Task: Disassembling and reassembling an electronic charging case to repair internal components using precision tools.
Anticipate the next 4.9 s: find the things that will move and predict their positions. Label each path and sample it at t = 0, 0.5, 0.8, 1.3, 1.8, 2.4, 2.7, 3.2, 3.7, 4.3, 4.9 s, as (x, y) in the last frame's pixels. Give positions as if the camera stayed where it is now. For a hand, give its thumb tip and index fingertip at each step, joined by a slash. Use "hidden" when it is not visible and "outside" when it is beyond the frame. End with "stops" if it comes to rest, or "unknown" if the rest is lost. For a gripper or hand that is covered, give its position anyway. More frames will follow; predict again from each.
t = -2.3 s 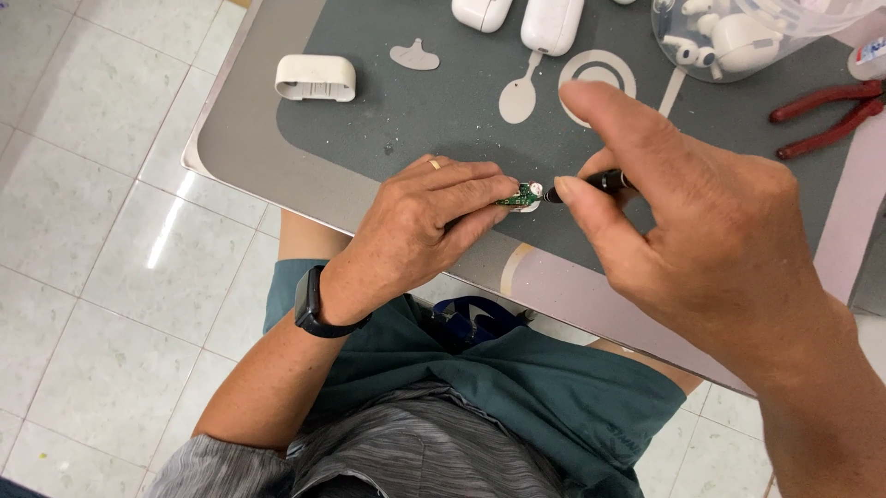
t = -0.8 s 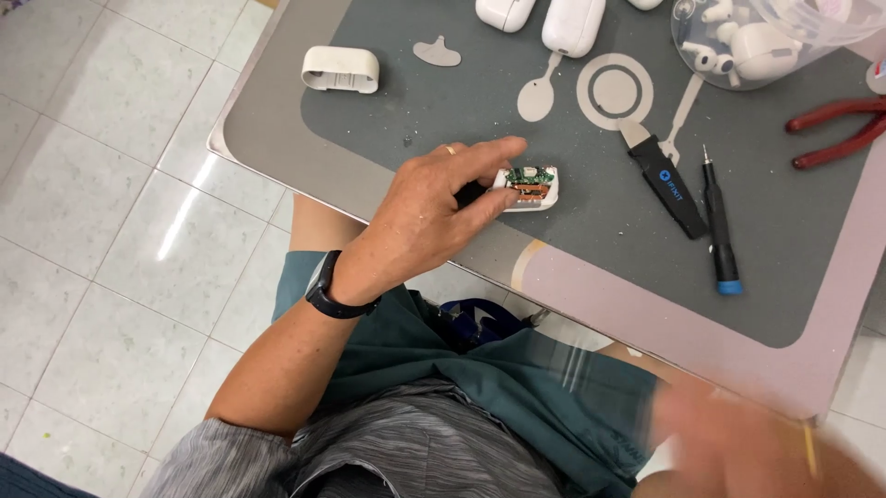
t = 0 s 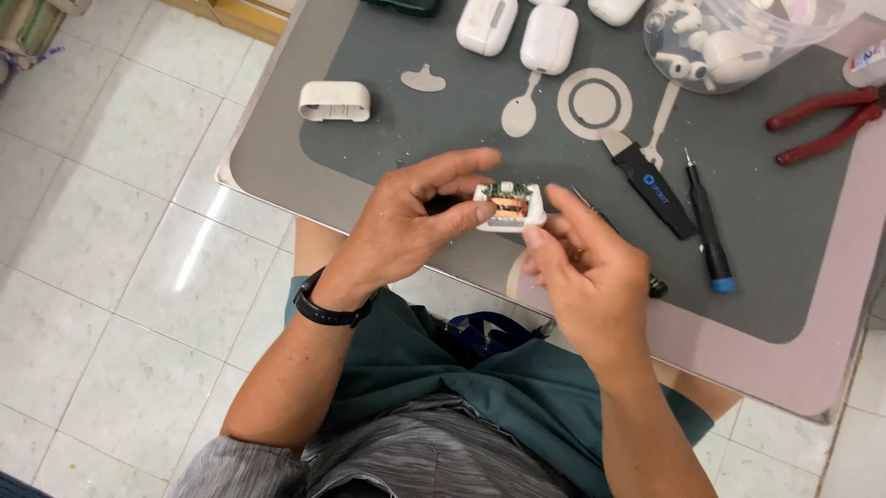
white charging case inner assembly with lid and circuit board: (509, 206) (517, 217) (520, 218) (543, 237) (559, 234) (588, 222) (586, 219) (589, 216) (585, 228) (573, 222) (569, 221)
white charging case outer shell: (335, 101) (335, 101) (335, 101) (335, 101) (335, 101) (359, 124) (365, 130) (483, 193) (517, 210) (528, 210) (519, 212)
left hand: (491, 208)/(499, 156) (492, 235)/(509, 181) (498, 217)/(509, 191) (479, 223)/(487, 200) (316, 134)/(325, 59) (349, 124)/(346, 96) (368, 134)/(361, 88) (485, 194)/(494, 147) (520, 194)/(533, 166) (527, 201)/(539, 165) (517, 208)/(523, 166)
right hand: (534, 236)/(550, 190) (530, 241)/(540, 205) (534, 237)/(538, 205) (553, 234)/(557, 212) (574, 238)/(584, 208) (603, 232)/(614, 202) (602, 231)/(614, 201) (597, 232)/(611, 202) (583, 239)/(595, 239) (563, 235)/(560, 243) (561, 237)/(559, 242)

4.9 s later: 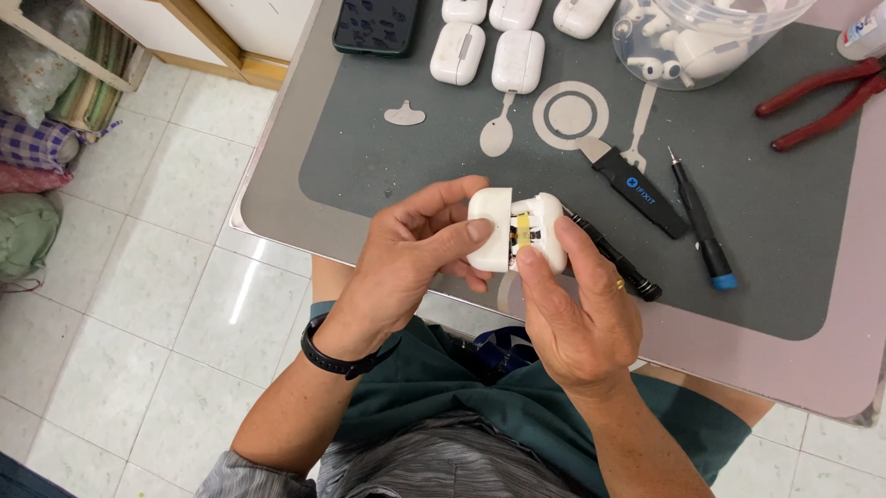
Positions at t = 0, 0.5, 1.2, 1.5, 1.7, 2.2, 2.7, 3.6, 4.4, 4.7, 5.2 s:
white charging case inner assembly with lid and circuit board: (537, 232) (537, 233) (536, 229) (522, 225) (518, 233) (513, 246) (505, 286) (480, 308) (510, 239) (509, 236) (516, 230)
white charging case outer shell: (490, 228) (491, 232) (495, 230) (489, 224) (489, 225) (495, 229) (504, 262) (477, 286) (505, 260) (504, 259) (527, 248)
left hand: (483, 225)/(490, 184) (490, 232)/(493, 186) (492, 232)/(497, 186) (485, 227)/(487, 181) (483, 221)/(485, 192) (476, 238)/(494, 205) (475, 328)/(491, 229) (468, 339)/(490, 264) (496, 209)/(484, 278) (490, 208)/(479, 280) (495, 242)/(512, 210)
right hand: (534, 249)/(526, 254) (530, 244)/(521, 254) (524, 266)/(550, 226) (525, 264)/(533, 228) (521, 268)/(528, 235) (496, 283)/(524, 205) (484, 309)/(517, 242) (484, 314)/(494, 266) (536, 236)/(511, 212) (537, 237)/(522, 199) (535, 242)/(527, 205)

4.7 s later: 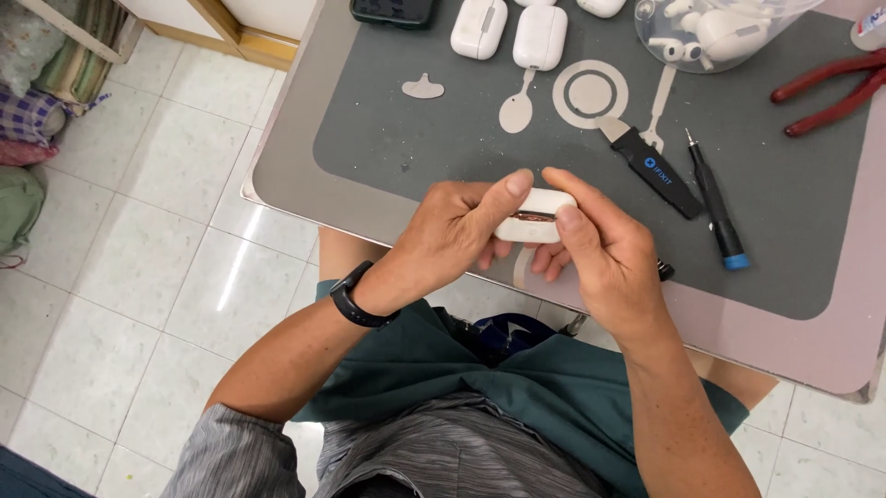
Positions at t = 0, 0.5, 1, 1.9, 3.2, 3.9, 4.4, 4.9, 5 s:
white charging case inner assembly with lid and circuit board: (537, 208) (543, 203) (521, 214) (522, 214) (519, 199) (531, 203) (499, 166) (485, 165) (487, 166)
white charging case outer shell: (532, 231) (554, 221) (532, 231) (536, 229) (545, 208) (554, 211) (488, 197) (461, 160) (463, 161)
left hand: (525, 176)/(506, 251) (525, 212)/(541, 182) (508, 220)/(540, 175) (512, 214)/(539, 169) (501, 208)/(511, 146) (517, 224)/(517, 153) (481, 178)/(459, 117) (453, 118)/(471, 119) (456, 117)/(475, 114)
right hand: (565, 210)/(546, 174) (561, 215)/(550, 180) (526, 239)/(526, 199) (538, 233)/(547, 195) (542, 232)/(569, 160) (535, 233)/(572, 171) (567, 222)/(580, 207) (667, 219)/(707, 200) (649, 217)/(671, 205)

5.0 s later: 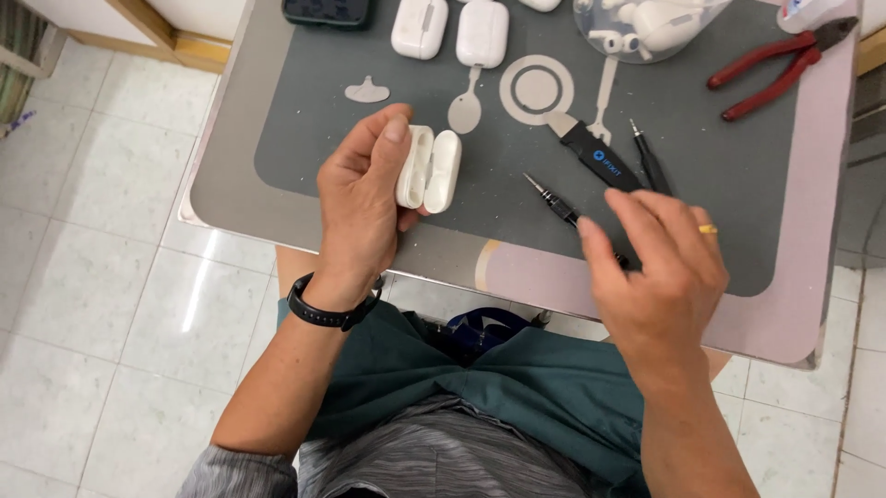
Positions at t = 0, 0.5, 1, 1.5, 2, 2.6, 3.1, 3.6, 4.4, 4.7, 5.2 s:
white charging case inner assembly with lid and circuit board: (436, 170) (429, 178) (419, 168) (417, 167) (441, 171) (464, 165) (462, 175) (445, 175) (468, 164) (478, 186) (473, 201)
white charging case outer shell: (411, 166) (404, 174) (399, 171) (399, 176) (427, 177) (436, 163) (430, 148) (378, 144) (353, 134) stops
black iFixit pry tool with metal blade: (599, 159) (587, 132) (480, 217) (473, 230) (486, 221) (489, 203) (544, 169) (605, 167) stops
left hand: (398, 122)/(419, 117) (383, 129)/(410, 120) (375, 132)/(404, 136) (380, 134)/(407, 143) (402, 141)/(431, 136) (444, 151)/(447, 131) (446, 133)/(451, 133) (371, 107)/(364, 132) (428, 220)/(409, 123) (473, 211)/(469, 153) (463, 218)/(455, 161)
right hand: (601, 209)/(620, 197) (606, 162)/(600, 129) (484, 228)/(480, 193) (468, 237)/(467, 213) (485, 229)/(480, 212) (479, 202)/(484, 241) (539, 171)/(539, 187) (458, 190)/(479, 135) (490, 160)/(463, 176) (523, 153)/(469, 207) (485, 204)/(461, 208)

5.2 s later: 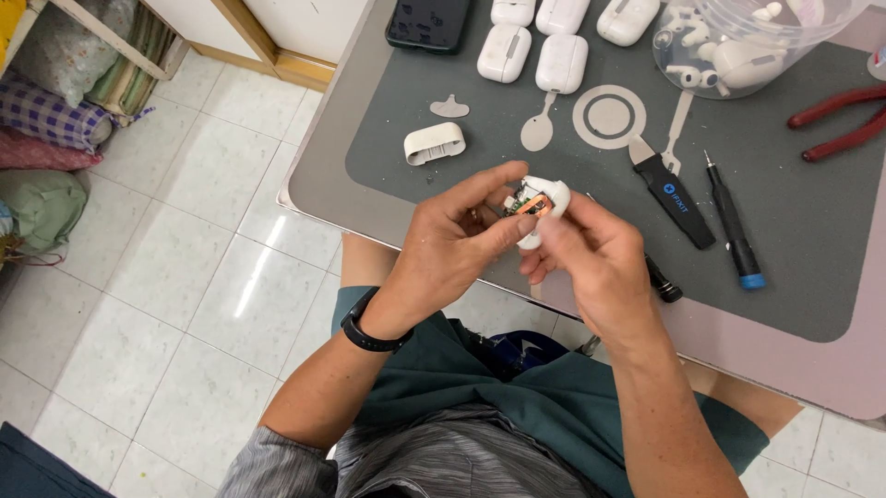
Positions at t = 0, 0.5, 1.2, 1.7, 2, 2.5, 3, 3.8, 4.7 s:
white charging case inner assembly with lid and circuit board: (540, 209) (526, 226) (540, 235) (542, 233) (544, 236) (543, 239) (548, 235) (564, 223) (577, 223)
white charging case outer shell: (435, 144) (435, 144) (435, 144) (435, 144) (435, 144) (435, 144) (435, 144) (448, 149) (486, 194)
left hand: (529, 224)/(527, 171) (524, 227)/(531, 194) (522, 225)/(548, 201) (528, 237)/(540, 214) (532, 244)/(537, 208) (518, 237)/(523, 189) (418, 137)/(424, 125) (457, 167)/(462, 148) (476, 172)/(511, 164)
right hand: (551, 213)/(526, 216) (528, 241)/(515, 220) (535, 262)/(551, 189) (541, 263)/(553, 194) (542, 258)/(556, 197) (537, 261)/(550, 202) (545, 253)/(555, 199) (565, 235)/(577, 186) (576, 235)/(589, 186)

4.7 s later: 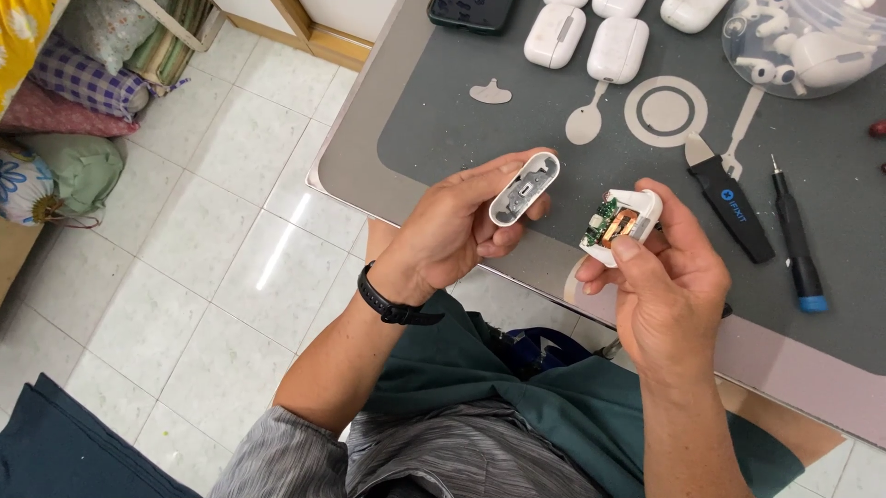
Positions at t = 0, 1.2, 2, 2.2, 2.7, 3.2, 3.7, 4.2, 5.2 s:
white charging case inner assembly with lid and circuit board: (622, 227) (621, 223) (624, 226) (651, 230) (751, 245) (668, 237) (639, 237) (641, 232) (624, 238)
white charging case outer shell: (525, 190) (523, 184) (529, 191) (524, 201) (539, 208) (572, 220) (586, 226) (573, 216) (581, 224)
left hand: (517, 166)/(554, 159) (527, 210)/(533, 164) (492, 181)/(533, 182) (504, 196)/(527, 147) (519, 205)/(547, 159) (561, 233)/(571, 175) (578, 244)/(581, 179) (569, 238)/(562, 173) (575, 243)/(573, 182)
right hand: (620, 240)/(637, 188) (624, 235)/(639, 184) (628, 240)/(641, 187) (662, 242)/(652, 186) (769, 265)/(708, 179) (676, 251)/(696, 186) (628, 258)/(676, 194) (630, 253)/(675, 195) (609, 257)/(653, 196)

